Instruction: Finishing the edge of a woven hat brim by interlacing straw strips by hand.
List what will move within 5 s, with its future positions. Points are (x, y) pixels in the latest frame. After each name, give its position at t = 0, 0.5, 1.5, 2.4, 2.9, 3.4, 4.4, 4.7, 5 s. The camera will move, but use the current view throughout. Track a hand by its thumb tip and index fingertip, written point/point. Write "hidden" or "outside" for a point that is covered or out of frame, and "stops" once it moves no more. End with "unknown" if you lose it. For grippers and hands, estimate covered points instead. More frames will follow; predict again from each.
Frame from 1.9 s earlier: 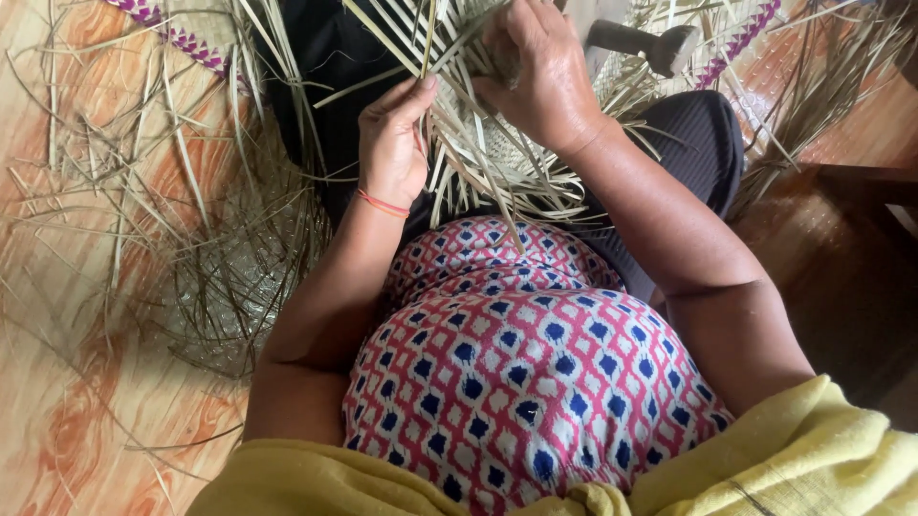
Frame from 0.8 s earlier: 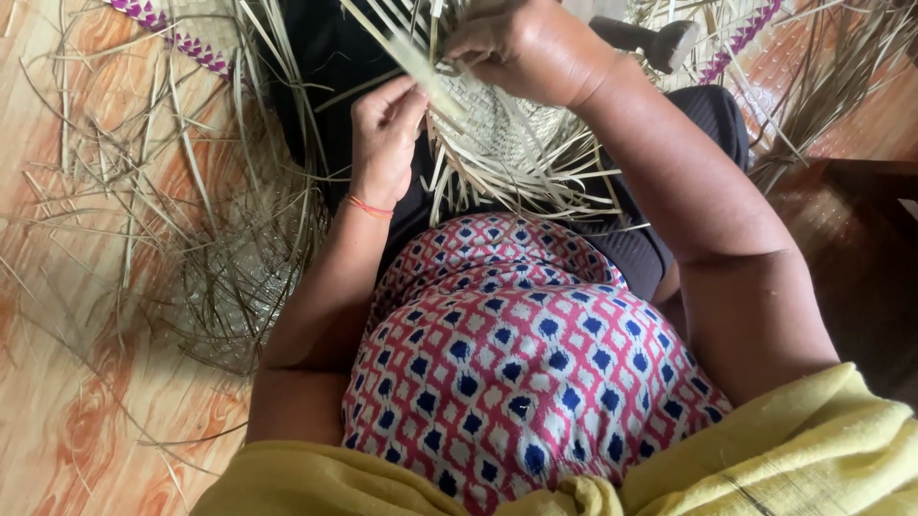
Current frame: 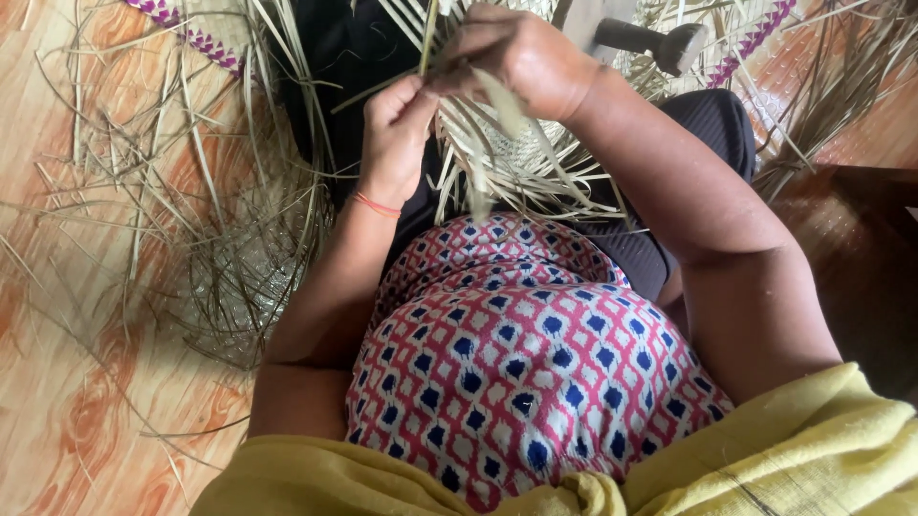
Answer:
woven straw hat: (502, 129) (507, 124) (508, 121) (514, 119) (518, 119) (519, 121) (526, 122) (515, 110) (512, 112)
left hand: (432, 95)/(449, 84) (442, 91)/(445, 87) (451, 81)/(431, 109) (453, 75)/(444, 83) (440, 66)/(449, 65) (449, 61)/(449, 56) (459, 73)/(459, 69) (455, 33)/(454, 62) (441, 35)/(449, 39)
right hand: (456, 91)/(438, 88) (446, 70)/(441, 63) (440, 57)/(447, 51) (458, 47)/(447, 36) (468, 61)/(470, 60) (463, 58)/(469, 45) (436, 30)/(415, 12) (494, 26)/(491, 13) (495, 29)/(498, 26)

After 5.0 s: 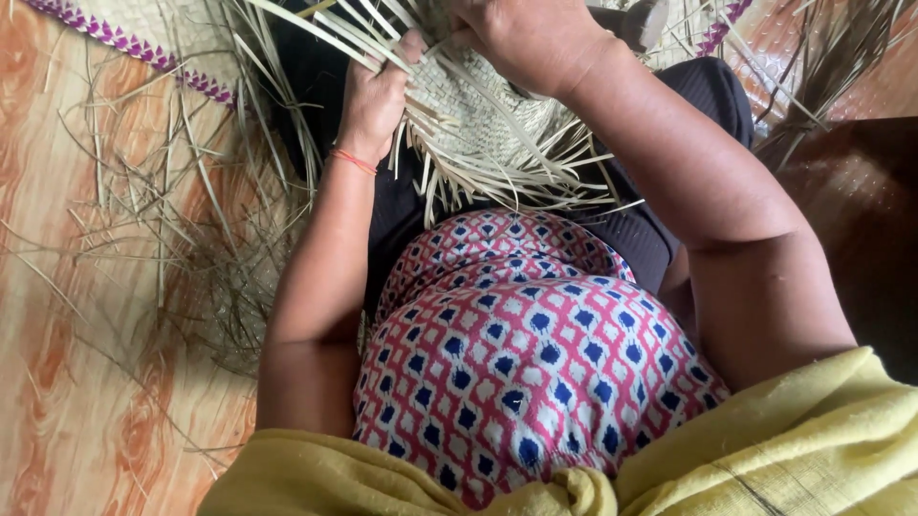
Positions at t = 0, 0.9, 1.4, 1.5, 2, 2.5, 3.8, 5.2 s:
woven straw hat: (491, 109) (483, 90) (484, 90) (485, 88) (490, 92) (479, 86) (479, 73) (487, 89)
long straw strip: hidden (702, 202) (802, 214) (797, 188) (749, 81) hidden hidden hidden
left hand: (411, 43)/(421, 45) (416, 43)/(415, 67) (419, 45)/(419, 39) (418, 47)/(420, 42) (450, 89)/(435, 72) (395, 32)/(423, 50) (423, 66)/(439, 66) (437, 79)/(413, 118)
right hand: (462, 29)/(465, 26) (523, 245)/(535, 246) (564, 240)/(562, 247) (549, 194)/(550, 196) (563, 4)/outside (469, 201)/(469, 200) (517, 132)/(520, 123) (664, 62)/(653, 66)

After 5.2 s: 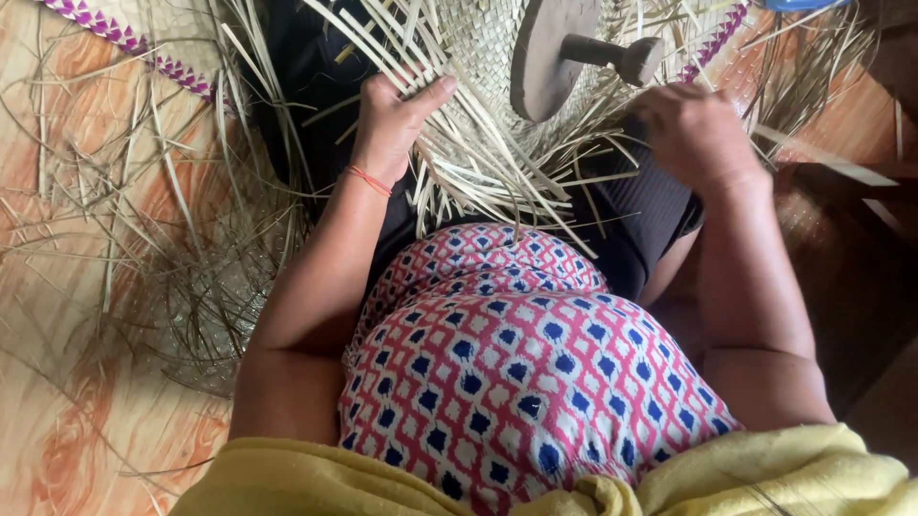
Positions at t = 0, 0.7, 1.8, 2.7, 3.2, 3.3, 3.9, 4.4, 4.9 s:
woven straw hat: (495, 100) (488, 102) (497, 140) (494, 123) (486, 125) (486, 129) (490, 140) (491, 141) (495, 147)
left hand: (449, 84)/(421, 118) (449, 96)/(449, 85) (445, 62)/(454, 64) (416, 97)/(416, 103) (420, 97)/(425, 104) (418, 97)/(422, 101) (423, 106)/(429, 106) (422, 100)/(427, 92) (423, 107)/(434, 109)
right hand: (650, 102)/(639, 104) (510, 65)/(511, 41) (446, 96)/(450, 98) (514, 105)/(494, 38) (493, 104)/(470, 19) (462, 123)/(455, 35) (435, 92)/(443, 81) (431, 97)/(434, 84) (438, 119)/(429, 109)

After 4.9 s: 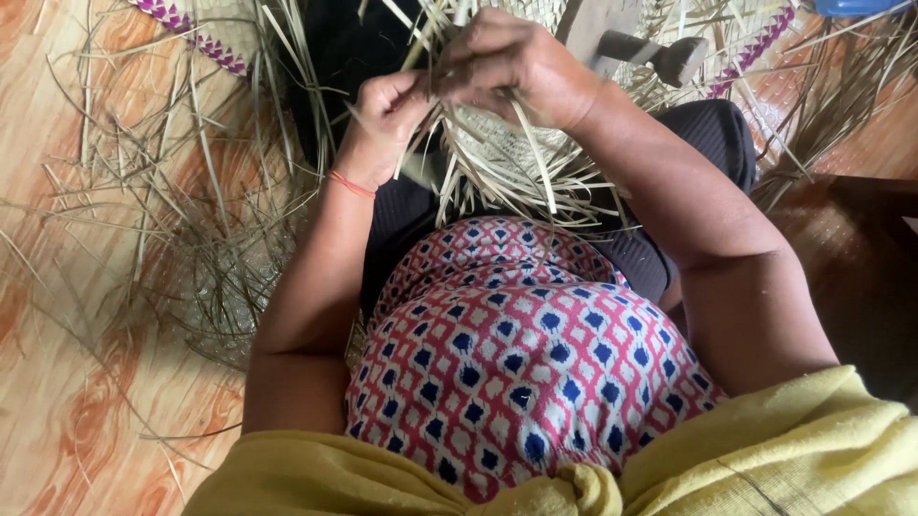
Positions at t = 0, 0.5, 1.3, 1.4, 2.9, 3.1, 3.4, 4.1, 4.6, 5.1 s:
left hand: (436, 96)/(447, 98) (440, 85)/(442, 99) (436, 80)/(438, 68) (435, 76)/(438, 65) (438, 67)/(446, 68) (448, 69)/(446, 84) (443, 72)/(454, 59) (455, 67)/(447, 66) (443, 60)/(442, 61) (454, 64)/(460, 65)
right hand: (450, 108)/(440, 98) (457, 103)/(441, 89) (440, 77)/(440, 44) (440, 77)/(443, 57) (456, 73)/(466, 71) (466, 94)/(453, 87) (471, 83)/(460, 69) (456, 48)/(463, 43) (470, 80)/(475, 45) (478, 53)/(483, 49)

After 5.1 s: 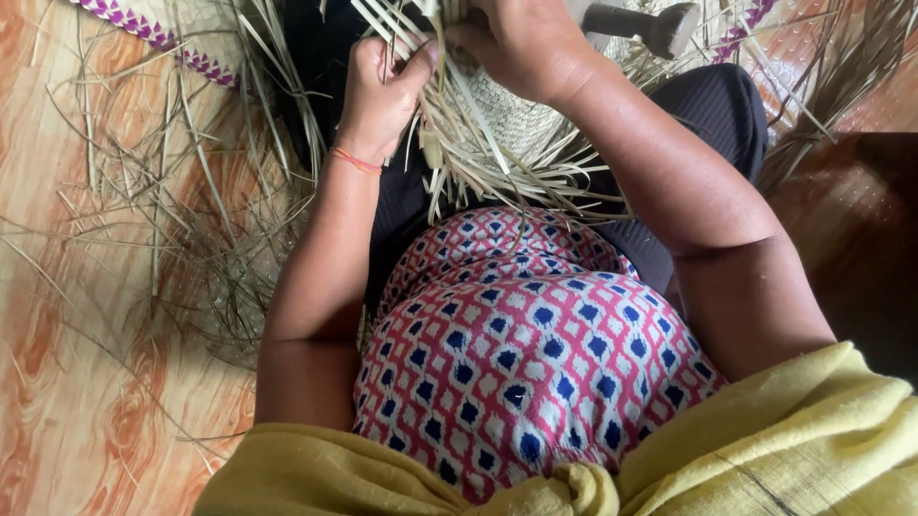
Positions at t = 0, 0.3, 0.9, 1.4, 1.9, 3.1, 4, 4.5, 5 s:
left hand: (436, 52)/(443, 53) (438, 61)/(436, 65) (440, 58)/(430, 69) (438, 62)/(433, 52) (436, 59)/(432, 58) (435, 60)/(424, 53) (448, 62)/(421, 55) (424, 49)/(422, 30) (434, 44)/(426, 42)
right hand: (461, 38)/(465, 33) (453, 50)/(457, 42) (437, 39)/(453, 31) (423, 47)/(431, 44) (440, 47)/(435, 41) (432, 48)/(427, 35) (466, 43)/(461, 27) (449, 37)/(442, 35) (450, 38)/(452, 26)

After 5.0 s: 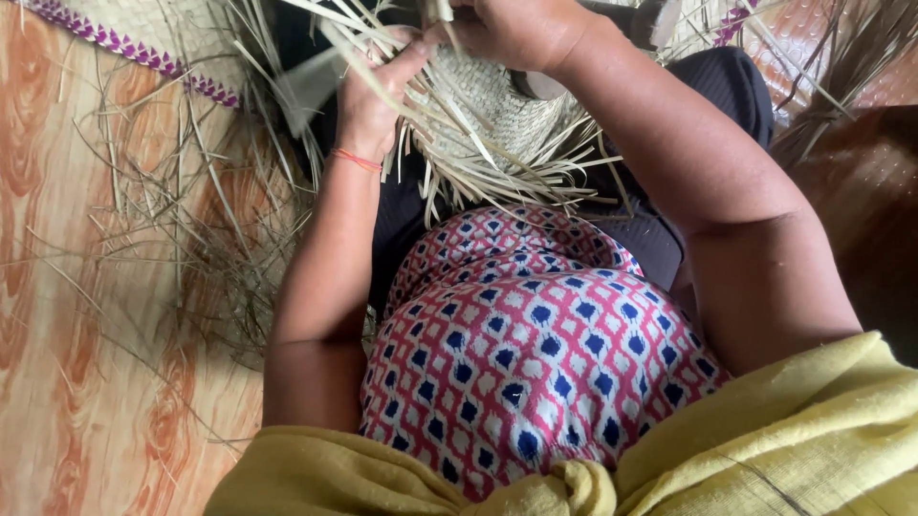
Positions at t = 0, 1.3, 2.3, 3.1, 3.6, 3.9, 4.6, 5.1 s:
woven straw hat: (495, 106) (494, 101) (513, 111) (500, 65) (495, 102) (502, 107) stops
left hand: (425, 47)/(418, 46) (438, 53)/(452, 41) (431, 52)/(417, 82) (420, 69)/(408, 88) (410, 74)/(413, 85) (408, 73)/(413, 82) (410, 81)/(415, 80) (406, 69)/(417, 62)
right hand: (442, 39)/(444, 26) (460, 25)/(451, 19) (450, 47)/(450, 33) (393, 185)/(373, 172) (497, 76)/(457, 13) (477, 78)/outside (420, 74)/(415, 53) (444, 77)/(432, 75)

